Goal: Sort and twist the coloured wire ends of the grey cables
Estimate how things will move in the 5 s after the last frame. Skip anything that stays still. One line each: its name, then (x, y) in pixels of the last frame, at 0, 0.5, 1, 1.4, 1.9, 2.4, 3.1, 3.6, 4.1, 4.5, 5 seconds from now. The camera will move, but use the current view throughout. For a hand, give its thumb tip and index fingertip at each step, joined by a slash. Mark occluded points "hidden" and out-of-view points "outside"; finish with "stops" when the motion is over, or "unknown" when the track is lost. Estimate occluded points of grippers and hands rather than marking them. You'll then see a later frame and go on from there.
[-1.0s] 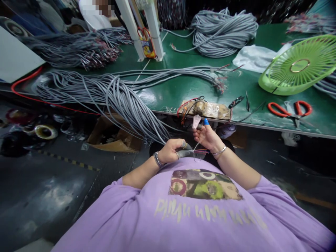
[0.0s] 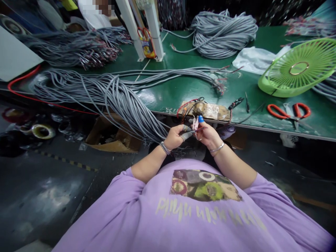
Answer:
grey cable with coloured wire ends: (188, 134) (188, 140) (185, 148) (186, 149) (185, 143) (188, 139) (185, 145) (187, 143) (186, 135) (186, 131) (189, 131)
left hand: (194, 135)/(191, 132) (192, 141)/(191, 139) (185, 150)/(185, 147) (186, 151)/(187, 148) (185, 146)/(186, 142) (190, 140)/(189, 137) (184, 148)/(185, 144) (184, 145)/(184, 141) (187, 137)/(183, 139) (189, 132)/(185, 135) (193, 131)/(187, 135)
right hand: (198, 113)/(194, 124) (206, 115)/(196, 127) (203, 130)/(201, 133) (193, 139)/(198, 143) (198, 119)/(195, 128) (201, 112)/(195, 122) (205, 137)/(200, 133) (200, 143)/(202, 146) (204, 118)/(197, 131) (197, 115)/(195, 124) (197, 114)/(196, 124)

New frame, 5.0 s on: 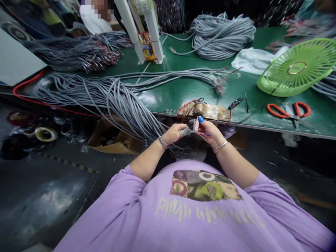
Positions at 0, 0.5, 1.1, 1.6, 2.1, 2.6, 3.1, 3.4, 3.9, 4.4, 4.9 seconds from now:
grey cable with coloured wire ends: (189, 132) (189, 135) (185, 148) (181, 143) (188, 132) (190, 131) (183, 148) (182, 148) (186, 140) (188, 139) (187, 152)
left hand: (193, 131)/(187, 135) (191, 136)/(187, 139) (186, 149)/(180, 150) (180, 144)/(178, 145) (190, 133)/(187, 135) (192, 132)/(189, 136) (182, 150)/(178, 152) (182, 150)/(178, 151) (187, 142)/(184, 144) (190, 141)/(186, 143) (187, 153)/(182, 154)
right hand: (197, 114)/(196, 124) (205, 115)/(195, 125) (193, 149)/(190, 149) (205, 121)/(201, 129) (200, 116)/(194, 125) (200, 114)/(194, 123) (206, 119)/(196, 128) (203, 121)/(195, 131) (196, 116)/(196, 125) (197, 116)/(194, 122) (204, 117)/(197, 126)

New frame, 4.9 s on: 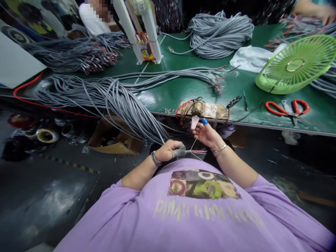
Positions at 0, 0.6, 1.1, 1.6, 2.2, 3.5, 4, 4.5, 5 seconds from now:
grey cable with coloured wire ends: (186, 151) (180, 142) (180, 142) (172, 149) hidden hidden hidden hidden hidden
bunch of grey cables with coloured wire ends: hidden (179, 73) (179, 73) (179, 73) (179, 73) (156, 17) (213, 86) (172, 124) (166, 137)
left hand: (186, 152)/(182, 153) (180, 143)/(176, 146) (181, 144)/(179, 142) (175, 144)/(175, 143) (175, 99)/(174, 104) (162, 43)/(162, 48) (209, 96)/(208, 90) (179, 119)/(173, 128) (173, 134)/(168, 138)
right hand: (202, 116)/(195, 125) (201, 126)/(198, 129) (202, 130)/(199, 129) (215, 131)/(214, 127) (231, 103)/(229, 101) (231, 103)/(228, 102) (233, 102)/(232, 99) (233, 101)/(231, 100) (204, 146)/(203, 136)

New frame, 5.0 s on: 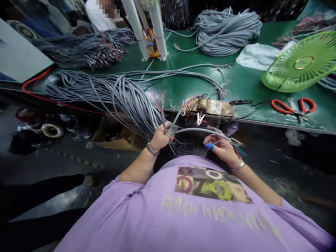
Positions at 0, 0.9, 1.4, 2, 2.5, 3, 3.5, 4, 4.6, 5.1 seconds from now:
bunch of grey cables with coloured wire ends: (172, 130) (167, 133) (157, 138) (179, 132) (181, 134) (176, 132) (177, 140) (185, 129) (192, 134) (194, 134)
left hand: (178, 128)/(173, 132) (167, 132)/(168, 134) (157, 134)/(165, 136) (184, 134)/(183, 131) (187, 138)/(184, 135) (182, 130)/(179, 130) (183, 145)/(182, 142) (190, 131)/(189, 128) (192, 135)/(192, 126) (192, 137)/(194, 132)
right hand: (208, 141)/(207, 131) (219, 118)/(219, 127) (197, 140)/(200, 140) (187, 138)/(187, 136) (189, 135)/(193, 140) (197, 134)/(198, 137) (187, 138)/(194, 144) (210, 116)/(205, 125) (202, 109)/(198, 118) (202, 109)/(198, 119)

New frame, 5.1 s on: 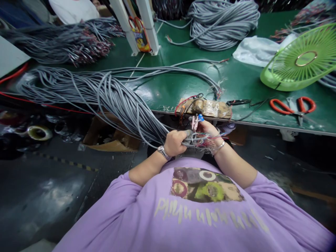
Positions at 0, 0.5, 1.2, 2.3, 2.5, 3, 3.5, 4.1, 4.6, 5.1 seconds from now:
bunch of grey cables with coloured wire ends: (189, 140) (185, 141) (183, 147) (185, 137) (183, 143) (175, 139) (174, 139) (176, 141) (180, 141) (184, 146)
right hand: (197, 112)/(194, 122) (202, 113)/(193, 123) (203, 113)/(194, 125) (203, 112)/(194, 123) (202, 117)/(194, 126) (192, 151)/(185, 139) (185, 142)/(185, 144) (190, 145)/(188, 142) (192, 144)/(190, 144) (200, 146)/(197, 146)

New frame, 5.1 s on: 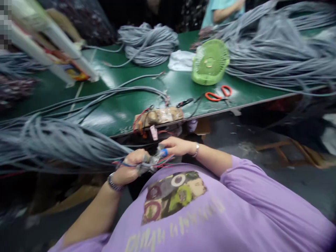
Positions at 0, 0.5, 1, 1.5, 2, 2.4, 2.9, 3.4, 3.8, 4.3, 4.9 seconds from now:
bunch of grey cables with coloured wire ends: (147, 162) (151, 166) (152, 164) (150, 165) (152, 165) (148, 159) (151, 150) (152, 150) (153, 159) (150, 165) (149, 152)
left hand: (152, 165)/(150, 167) (153, 168)/(151, 165) (153, 164)/(152, 161) (153, 164)/(151, 157) (154, 165)/(153, 160) (149, 160)/(146, 155) (151, 151)/(151, 146) (152, 150)/(153, 146) (151, 158)/(153, 155) (149, 165)/(149, 160) (148, 152)/(148, 150)
right hand: (160, 156)/(162, 156) (165, 135)/(171, 140) (162, 139)/(170, 149) (157, 168)/(166, 167) (150, 156)/(161, 155) (159, 130)/(161, 140) (153, 125)/(156, 138) (151, 123)/(154, 136) (159, 122)/(156, 138) (159, 124)/(155, 139) (150, 130)/(157, 136)

